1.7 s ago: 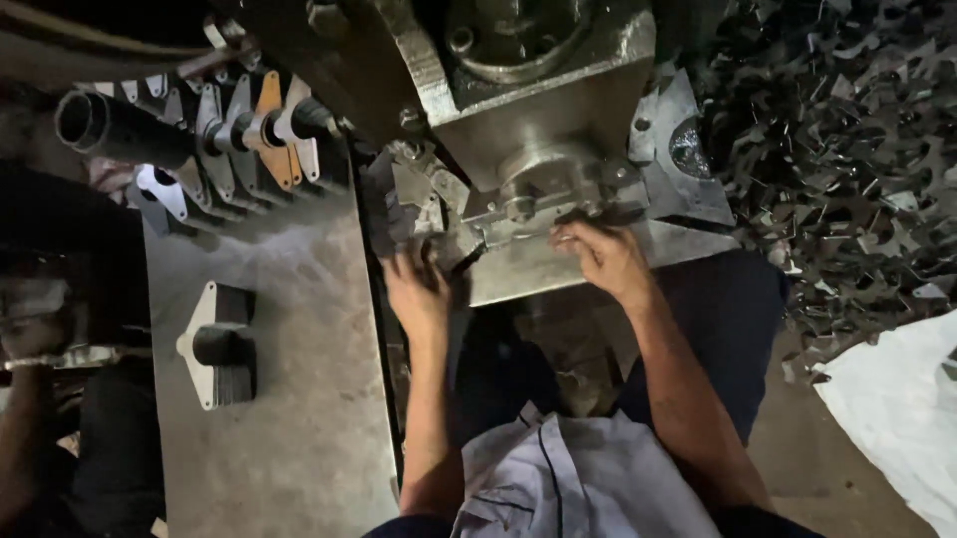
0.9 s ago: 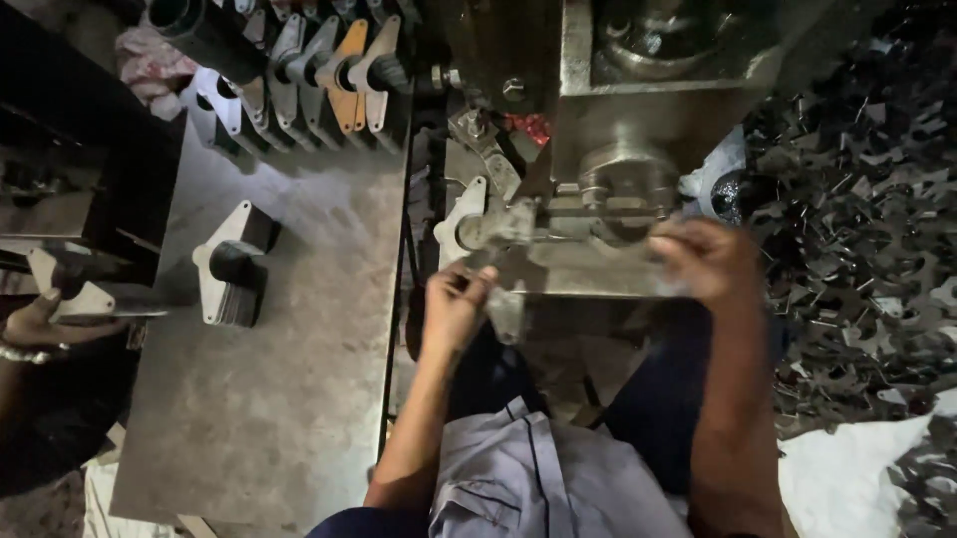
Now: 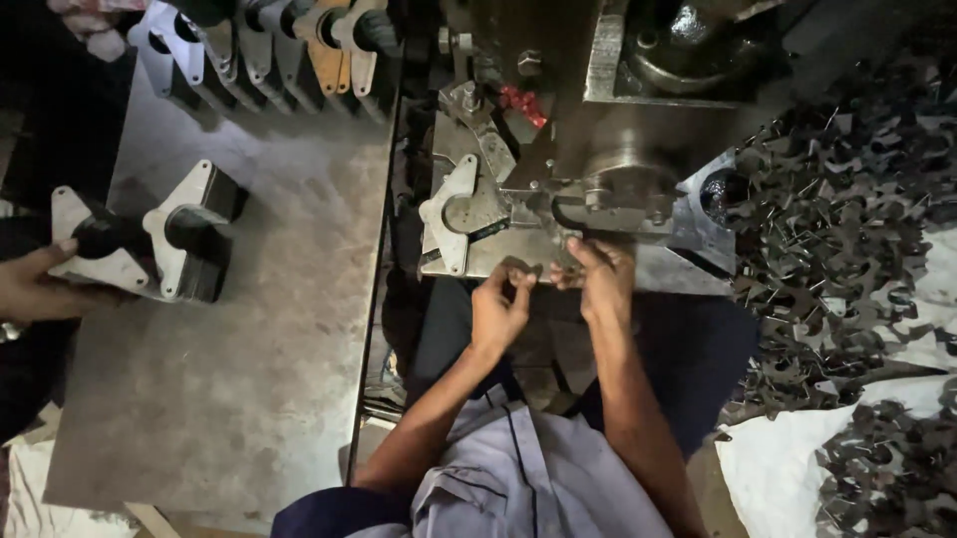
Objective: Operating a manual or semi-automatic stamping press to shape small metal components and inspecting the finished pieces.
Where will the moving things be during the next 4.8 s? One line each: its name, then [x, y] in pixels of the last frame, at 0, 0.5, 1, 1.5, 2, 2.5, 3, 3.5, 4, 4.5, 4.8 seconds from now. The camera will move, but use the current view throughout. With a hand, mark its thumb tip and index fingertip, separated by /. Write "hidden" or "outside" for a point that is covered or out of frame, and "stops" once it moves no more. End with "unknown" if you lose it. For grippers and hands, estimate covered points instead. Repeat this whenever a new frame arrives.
flat winged metal plate: [550, 218] [580, 240] [569, 226] [575, 226] [569, 220] [614, 216] hidden hidden hidden hidden hidden
flat winged metal plate: [437, 214] [437, 214] [437, 214] [437, 214] [436, 216] [459, 261] [537, 230] [539, 224] [565, 244] [579, 233] [562, 234]
left hand: [531, 274]/[522, 275] [552, 220]/[559, 210] [542, 251]/[552, 243] [521, 265]/[527, 262] [437, 220]/[409, 231] [465, 239]/[455, 249] [529, 213]/[525, 243] [530, 296]/[523, 300] [558, 258]/[561, 232] [538, 254]/[546, 244] [472, 261]/[468, 250]
right hand: [577, 238]/[569, 244] [635, 244]/[605, 225] [604, 250]/[596, 236] [607, 246]/[595, 235] [603, 242]/[593, 232] [629, 223]/[636, 220] [601, 257]/[583, 265] [563, 253]/[559, 260] [606, 251]/[585, 246] [581, 266]/[567, 261] [586, 255]/[578, 247]

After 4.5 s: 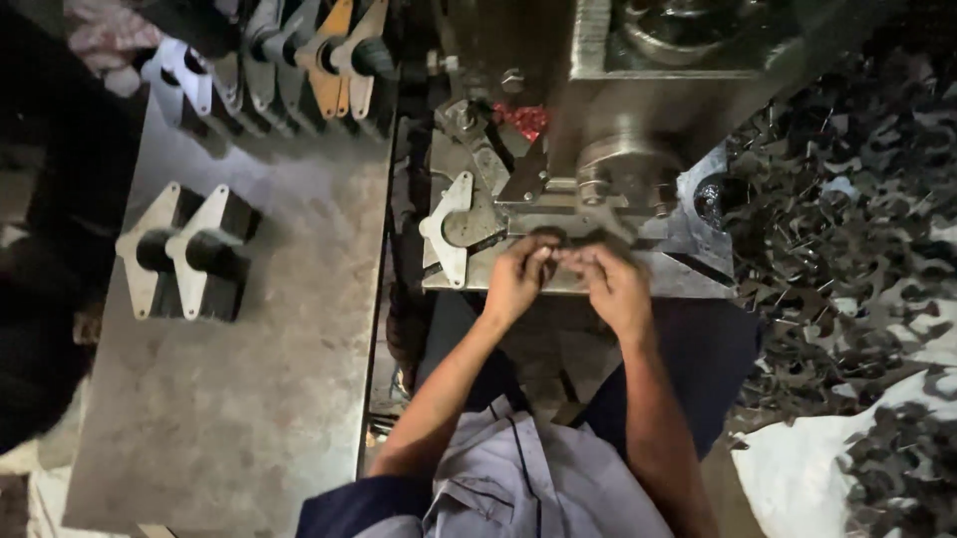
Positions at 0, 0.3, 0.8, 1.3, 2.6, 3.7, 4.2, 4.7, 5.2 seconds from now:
flat winged metal plate: [583, 227] [566, 228] [611, 217] hidden hidden hidden hidden hidden hidden
flat winged metal plate: [437, 229] [437, 229] [444, 225] [539, 241] [556, 239] [626, 217] hidden hidden hidden
flat winged metal plate: hidden hidden hidden [436, 234] [436, 234] [450, 263] [544, 251] [546, 232] [576, 237]
left hand: [544, 249]/[552, 239] [480, 258]/[476, 248] [418, 222]/[420, 238] [538, 232]/[529, 254] [546, 227]/[552, 223] [429, 231]/[423, 244] [547, 242]/[544, 256] [535, 274]/[527, 287] [559, 239]/[559, 217]
right hand: [586, 259]/[573, 255] [592, 249]/[583, 240] [618, 218]/[632, 208] [695, 259]/[646, 263] [630, 249]/[604, 238] [633, 228]/[651, 220] [665, 258]/[645, 248] [575, 256]/[572, 264] [624, 239]/[601, 237]

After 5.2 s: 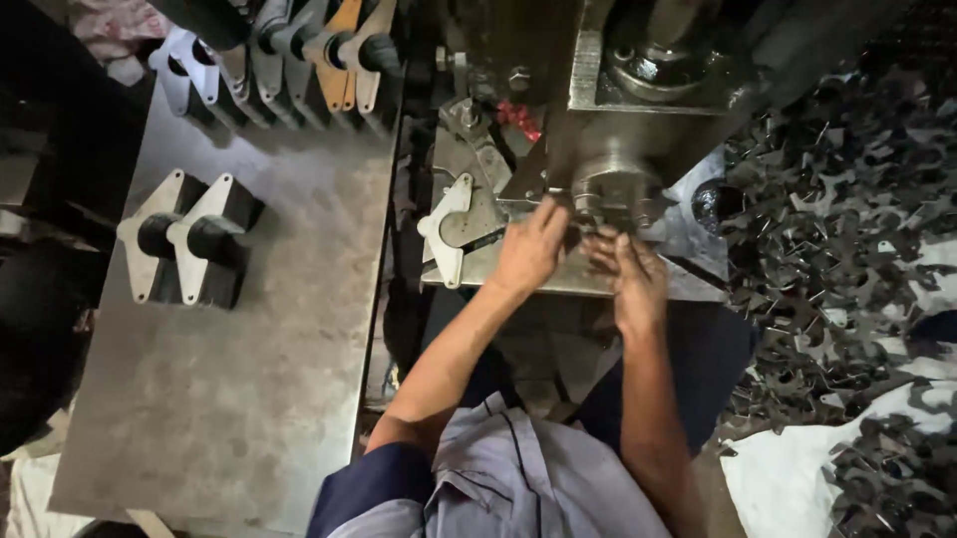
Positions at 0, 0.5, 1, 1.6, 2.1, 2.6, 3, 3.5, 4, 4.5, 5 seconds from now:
flat winged metal plate: [580, 232] [580, 225] [573, 226] [662, 257] hidden hidden hidden hidden hidden hidden hidden
flat winged metal plate: [435, 229] [435, 229] [443, 218] [450, 215] [552, 227] [549, 215] [600, 237] [579, 236] [575, 231] [697, 240] hidden
flat winged metal plate: hidden hidden hidden hidden [444, 235] [444, 235] [444, 235] [444, 235] [447, 229] [475, 259] [479, 238]
left hand: [561, 234]/[564, 211] [539, 252]/[546, 242] [442, 219]/[414, 231] [441, 220]/[435, 228] [548, 213]/[543, 234] [526, 269]/[516, 269] [566, 230]/[565, 216] [548, 266]/[556, 253] [447, 238]/[423, 255] [471, 257]/[462, 260] [467, 243]/[440, 230]
right hand: [626, 238]/[603, 235] [598, 250]/[586, 244] [606, 247]/[593, 230] [651, 236]/[661, 240] [596, 272]/[593, 266] [591, 234]/[564, 245] [642, 244]/[611, 230] [607, 252]/[597, 247] [609, 246]/[633, 219] [718, 239]/[717, 237] [609, 285]/[601, 278]

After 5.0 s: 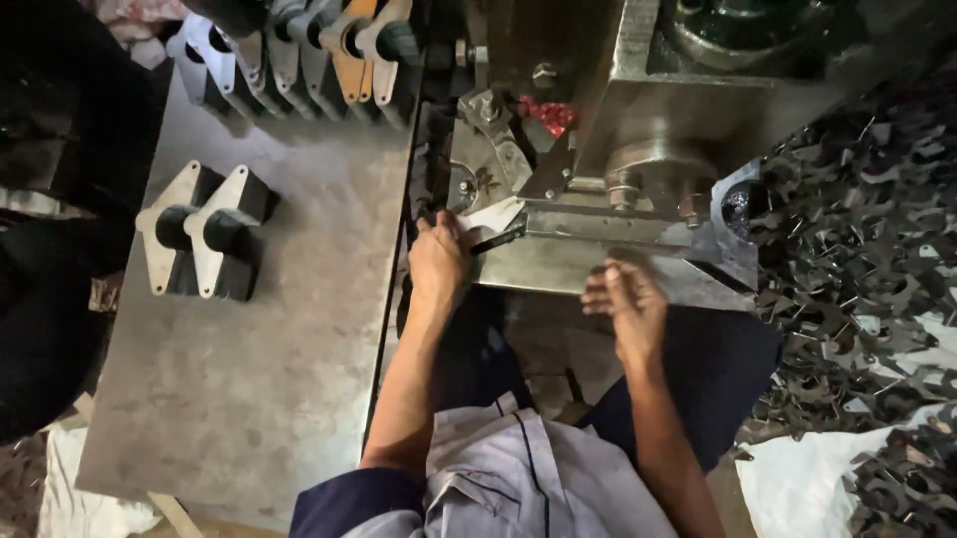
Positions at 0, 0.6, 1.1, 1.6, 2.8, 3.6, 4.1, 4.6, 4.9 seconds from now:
flat winged metal plate: [481, 223] [469, 250] [458, 193] [483, 223] [424, 261] [242, 324] [266, 323] [315, 334] [327, 331]
left hand: [469, 228]/[441, 215] [447, 223]/[435, 223] [464, 222]/[445, 224] [473, 233]/[434, 215] [404, 283]/[378, 266] [264, 353]/[225, 351] [266, 317]/[246, 321] [301, 323]/[300, 325] [321, 333]/[323, 325]
right hand: [615, 270]/[607, 262] [593, 274]/[586, 268] [593, 274]/[586, 268] [591, 273]/[584, 268] [457, 320]/[458, 298] [364, 360]/[363, 335] [317, 345]/[311, 317] [315, 365]/[319, 332] [329, 357]/[335, 331]

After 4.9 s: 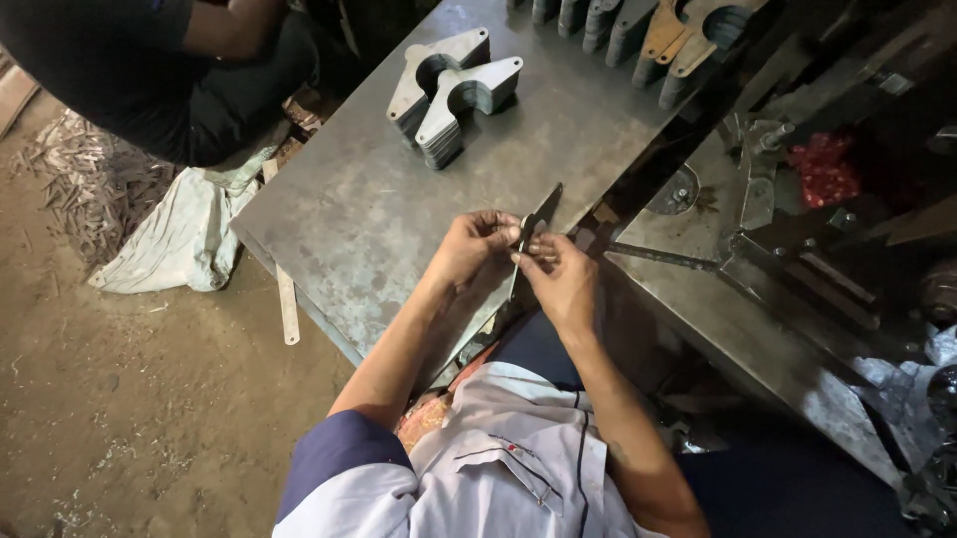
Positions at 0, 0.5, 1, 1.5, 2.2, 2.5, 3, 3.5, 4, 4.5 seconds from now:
flat winged metal plate: [528, 235] [531, 242] [523, 246] [523, 254] [561, 237] [618, 248] [633, 263] [790, 299] [836, 290] [833, 283]
flat winged metal plate: hidden hidden hidden hidden [701, 265] [728, 265] [718, 229] [724, 223] stops
left hand: [516, 232]/[518, 226] [531, 252]/[528, 221] [527, 255]/[519, 220] [519, 252]/[506, 214] [543, 247]/[551, 212] [595, 259]/[605, 226] [614, 272]/[623, 243] [760, 305]/[778, 282] [778, 300]/[784, 297] [758, 310]/[767, 308]
right hand: [517, 256]/[534, 240] [530, 266]/[536, 252] [532, 269]/[535, 252] [535, 268]/[537, 251] [705, 291]/[712, 282] [725, 290]/[738, 283] [681, 273]/[696, 259] [780, 347]/[754, 348] [829, 321]/[808, 336] [829, 315]/[801, 332]

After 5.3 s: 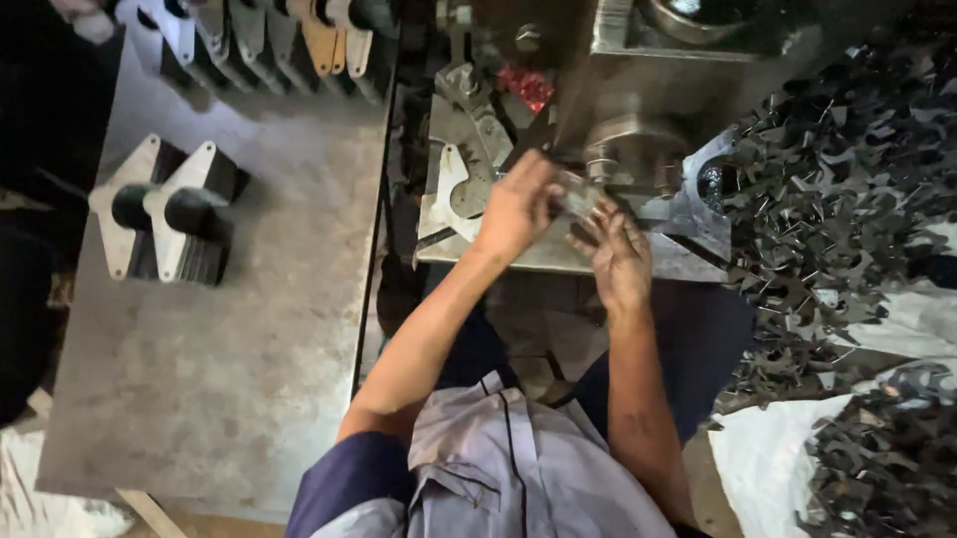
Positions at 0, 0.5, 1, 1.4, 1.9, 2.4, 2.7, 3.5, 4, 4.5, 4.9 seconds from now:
flat winged metal plate: [577, 197] [552, 196] [554, 186] [549, 188] [663, 226] hidden hidden hidden hidden hidden hidden
flat winged metal plate: [447, 199] [447, 199] [426, 198] [406, 200] [488, 249] [540, 195] [542, 189] [557, 195] [549, 228] [564, 201] [567, 194]
left hand: [546, 188]/[554, 178] [538, 243]/[547, 240] [426, 200]/[388, 209] [403, 196]/[380, 210] [481, 237]/[482, 238] [537, 181]/[529, 207] [530, 221]/[530, 235] [544, 224]/[537, 214] [518, 202]/[516, 199] [535, 258]/[542, 252] [534, 262]/[539, 260]
right hand: [620, 216]/[596, 203] [589, 221]/[581, 208] [589, 216]/[575, 201] [581, 203]/[607, 165] [652, 204]/[659, 199] [563, 224]/[552, 230] [567, 217]/[558, 225] [584, 197]/[568, 203] [609, 222]/[581, 207] [597, 227]/[585, 214] [609, 222]/[613, 200]

